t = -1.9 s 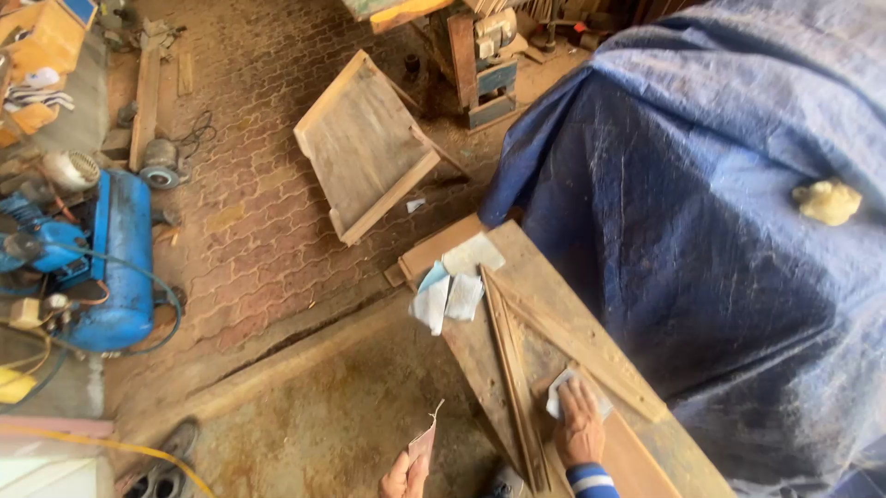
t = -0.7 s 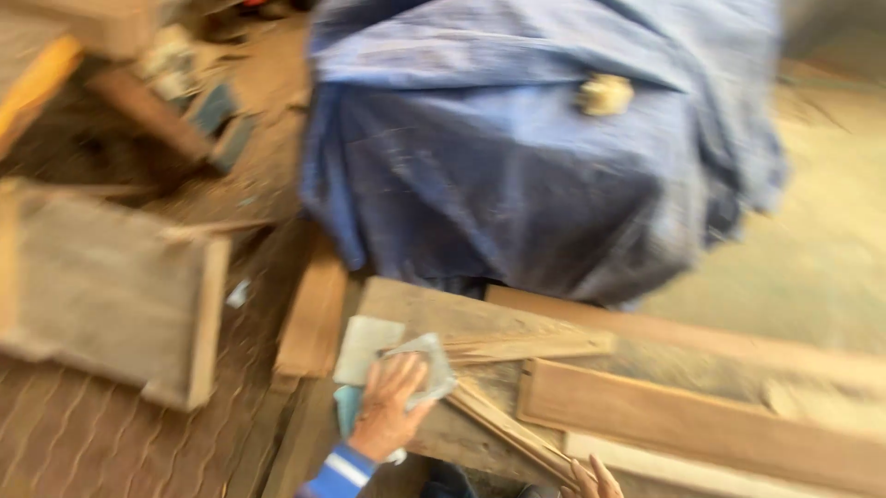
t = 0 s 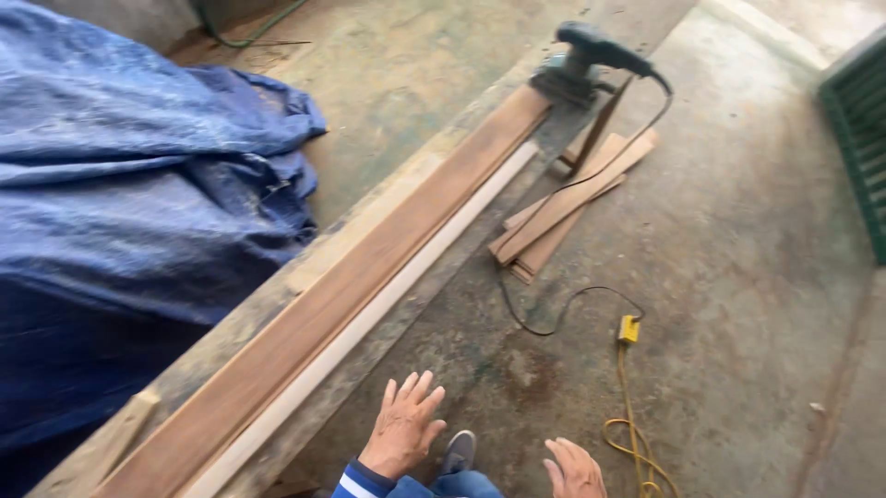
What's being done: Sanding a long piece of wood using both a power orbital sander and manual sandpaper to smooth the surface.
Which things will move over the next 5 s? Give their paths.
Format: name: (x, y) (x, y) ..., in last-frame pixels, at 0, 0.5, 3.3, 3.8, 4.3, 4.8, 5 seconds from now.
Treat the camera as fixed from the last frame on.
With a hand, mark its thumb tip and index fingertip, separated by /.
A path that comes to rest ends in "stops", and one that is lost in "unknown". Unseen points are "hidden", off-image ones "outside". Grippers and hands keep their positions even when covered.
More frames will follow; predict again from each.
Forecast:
teal electric sander: (584, 66) (584, 66) (683, 65) (548, 111) (538, 118) (524, 121) (511, 127)
left hand: (438, 421)/(437, 386) (476, 317)/(471, 289) (469, 223)/(447, 215) (503, 213)/(478, 215) (499, 171)/(476, 175) (512, 88)/(512, 119) (493, 91)/(492, 114)
right hand: (547, 462)/(551, 439) (583, 400)/(581, 383) (685, 105)/(683, 95) (585, 101)/(571, 93) (572, 108)/(555, 99) (551, 121)/(542, 113) (542, 128)/(524, 121)

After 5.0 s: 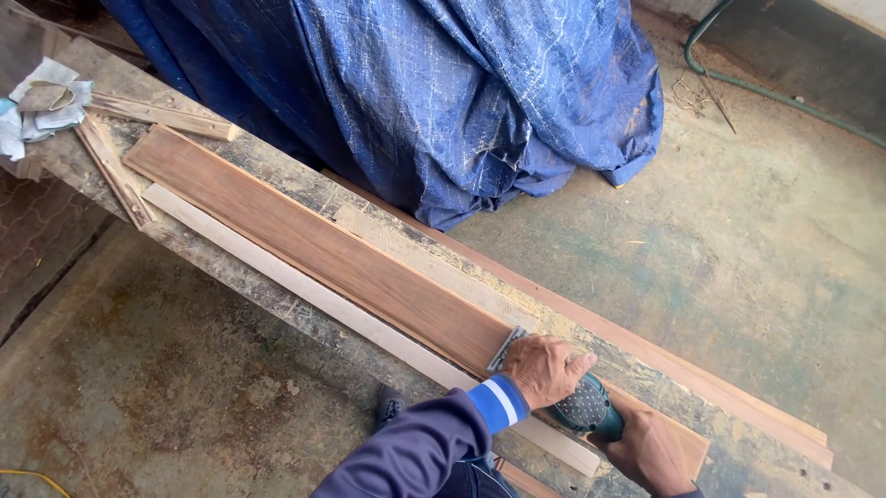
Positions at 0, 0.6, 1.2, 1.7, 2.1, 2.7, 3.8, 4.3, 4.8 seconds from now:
teal electric sander: (568, 393) (481, 326) (568, 372) (649, 434) (615, 409) (449, 297) (406, 282) (505, 370) (459, 318)
left hand: (594, 356)/(571, 361) (486, 278)/(469, 295) (580, 329)/(562, 340) (665, 403)/(647, 402) (624, 375)/(609, 378) (435, 247)/(431, 266) (28, 343)/(19, 305) outside outside
right hand: (591, 439)/(601, 407) (502, 360)/(517, 342) (589, 415)/(600, 391) (673, 480)/(675, 448) (640, 453)/(643, 421) (472, 334)/(485, 311) (432, 321)/(448, 305) (537, 419)/(550, 404) (487, 362)/(499, 342)

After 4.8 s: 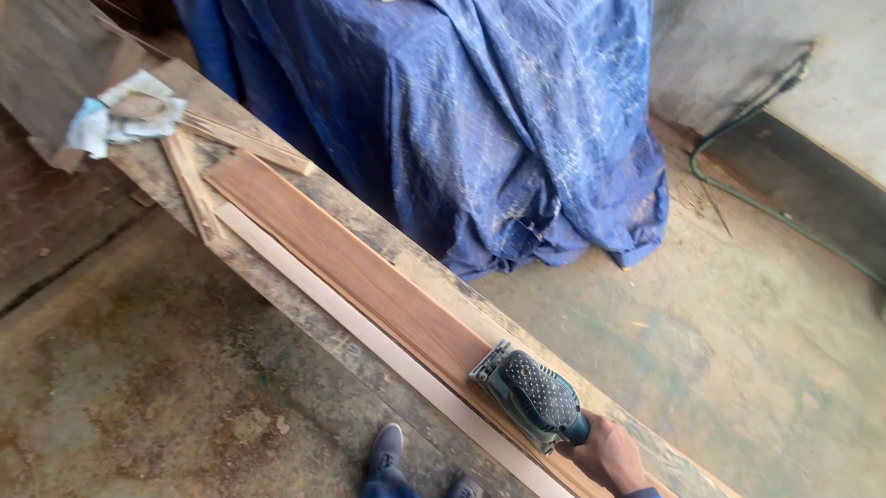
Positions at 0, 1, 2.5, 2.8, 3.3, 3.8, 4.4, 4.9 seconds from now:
teal electric sander: (530, 396) (441, 284) (467, 318) (453, 324) (550, 422) outside outside (645, 470)
left hand: outside/(368, 455) (453, 241)/(437, 254) (472, 269)/(455, 293) (460, 278)/(447, 296) (558, 373)/(541, 385) (703, 486)/outside outside (656, 425)/(632, 444)
right hand: (559, 445)/(568, 426) (454, 318)/(465, 305) (475, 351)/(494, 342) (471, 357)/(484, 347) (565, 455)/(573, 434) outside outside outside/(675, 491)

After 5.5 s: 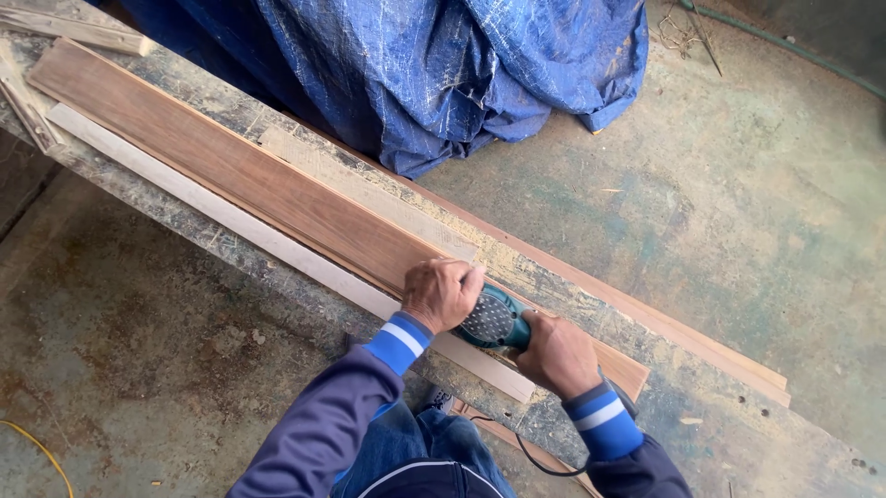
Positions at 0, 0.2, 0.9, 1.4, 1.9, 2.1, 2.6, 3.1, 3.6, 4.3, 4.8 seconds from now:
teal electric sander: (482, 317) (531, 340) (683, 404) (599, 355) (490, 303) (432, 269) (310, 197) (417, 272) (336, 241) (226, 173) (374, 233)
left hand: (478, 265)/(466, 289) (530, 290)/(513, 315) (709, 373)/(680, 375) (610, 314)/(588, 322) (465, 250)/(461, 260) (401, 213)/(396, 237) (291, 140)/(294, 161) (396, 215)/(390, 237) (320, 187)/(315, 211) (189, 105)/(200, 135) (356, 172)/(358, 189)
right hand: (517, 348)/(524, 332) (555, 375)/(567, 358) (698, 448)/(711, 419) (628, 396)/(634, 361) (530, 335)/(535, 302) (462, 303)/(474, 280) (344, 236)/(361, 220) (440, 311)/(459, 286) (359, 273)/(380, 257) (253, 211)/(276, 191) (397, 270)/(415, 245)

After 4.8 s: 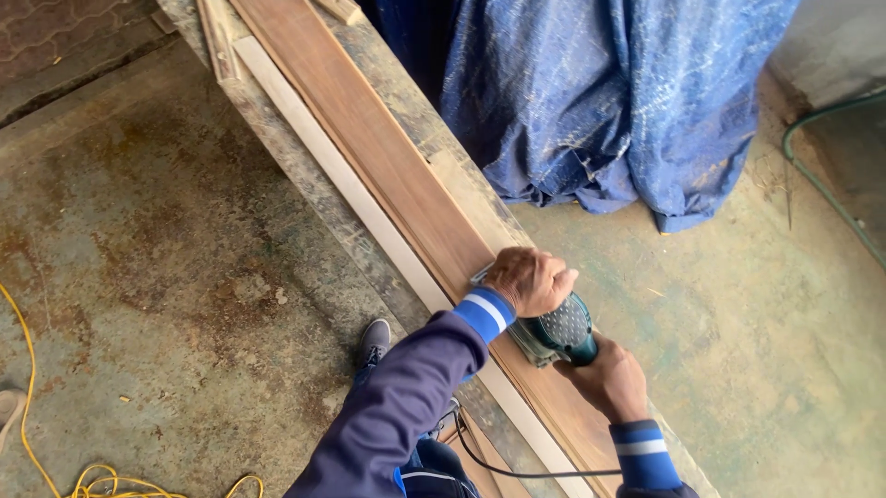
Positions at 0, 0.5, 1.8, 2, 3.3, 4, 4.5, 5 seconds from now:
teal electric sander: (551, 321) (640, 447) (637, 445) outside (622, 432) (512, 263) (405, 146) (339, 102)
left hand: (574, 269)/(556, 277) (673, 408)/(645, 413) (678, 407)/(656, 409) (734, 487)/(712, 487) (659, 390)/(638, 389) (532, 198)/(518, 214) (413, 77)/(397, 99) (355, 65)/(342, 81)
right hand: (556, 363)/(574, 343) (639, 492)/(657, 477) (638, 491)/(655, 472) outside (622, 465)/(635, 439) (516, 308)/(537, 300) (416, 188)/(437, 179) (366, 156)/(373, 152)

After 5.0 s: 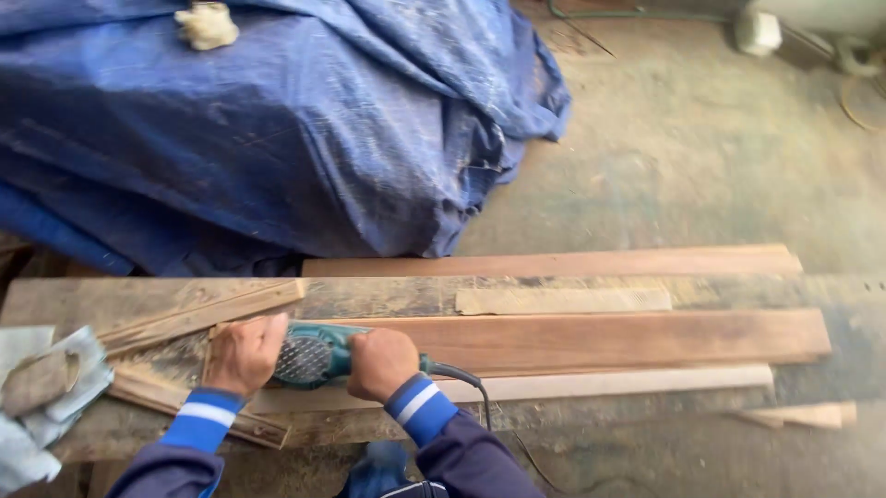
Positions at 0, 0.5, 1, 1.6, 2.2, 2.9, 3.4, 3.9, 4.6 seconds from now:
teal electric sander: (305, 356) (431, 359) (599, 354) (543, 347) (438, 337) (563, 355) (388, 337) (179, 324) (231, 316)
left hand: (286, 320)/(283, 337) (415, 316)/(410, 333) (591, 315)/(581, 327) (527, 307)/(519, 322) (415, 298)/(410, 319) (550, 322)/(539, 337) (350, 299)/(353, 317) (123, 283)/(142, 305) (182, 268)/(199, 293)
right hand: (367, 367)/(365, 356) (478, 375)/(472, 361) (622, 378)/(625, 357) (566, 368)/(572, 348) (471, 354)/(474, 333) (597, 374)/(590, 346) (427, 355)/(428, 329) (220, 341)/(227, 312) (264, 338)/(277, 309)

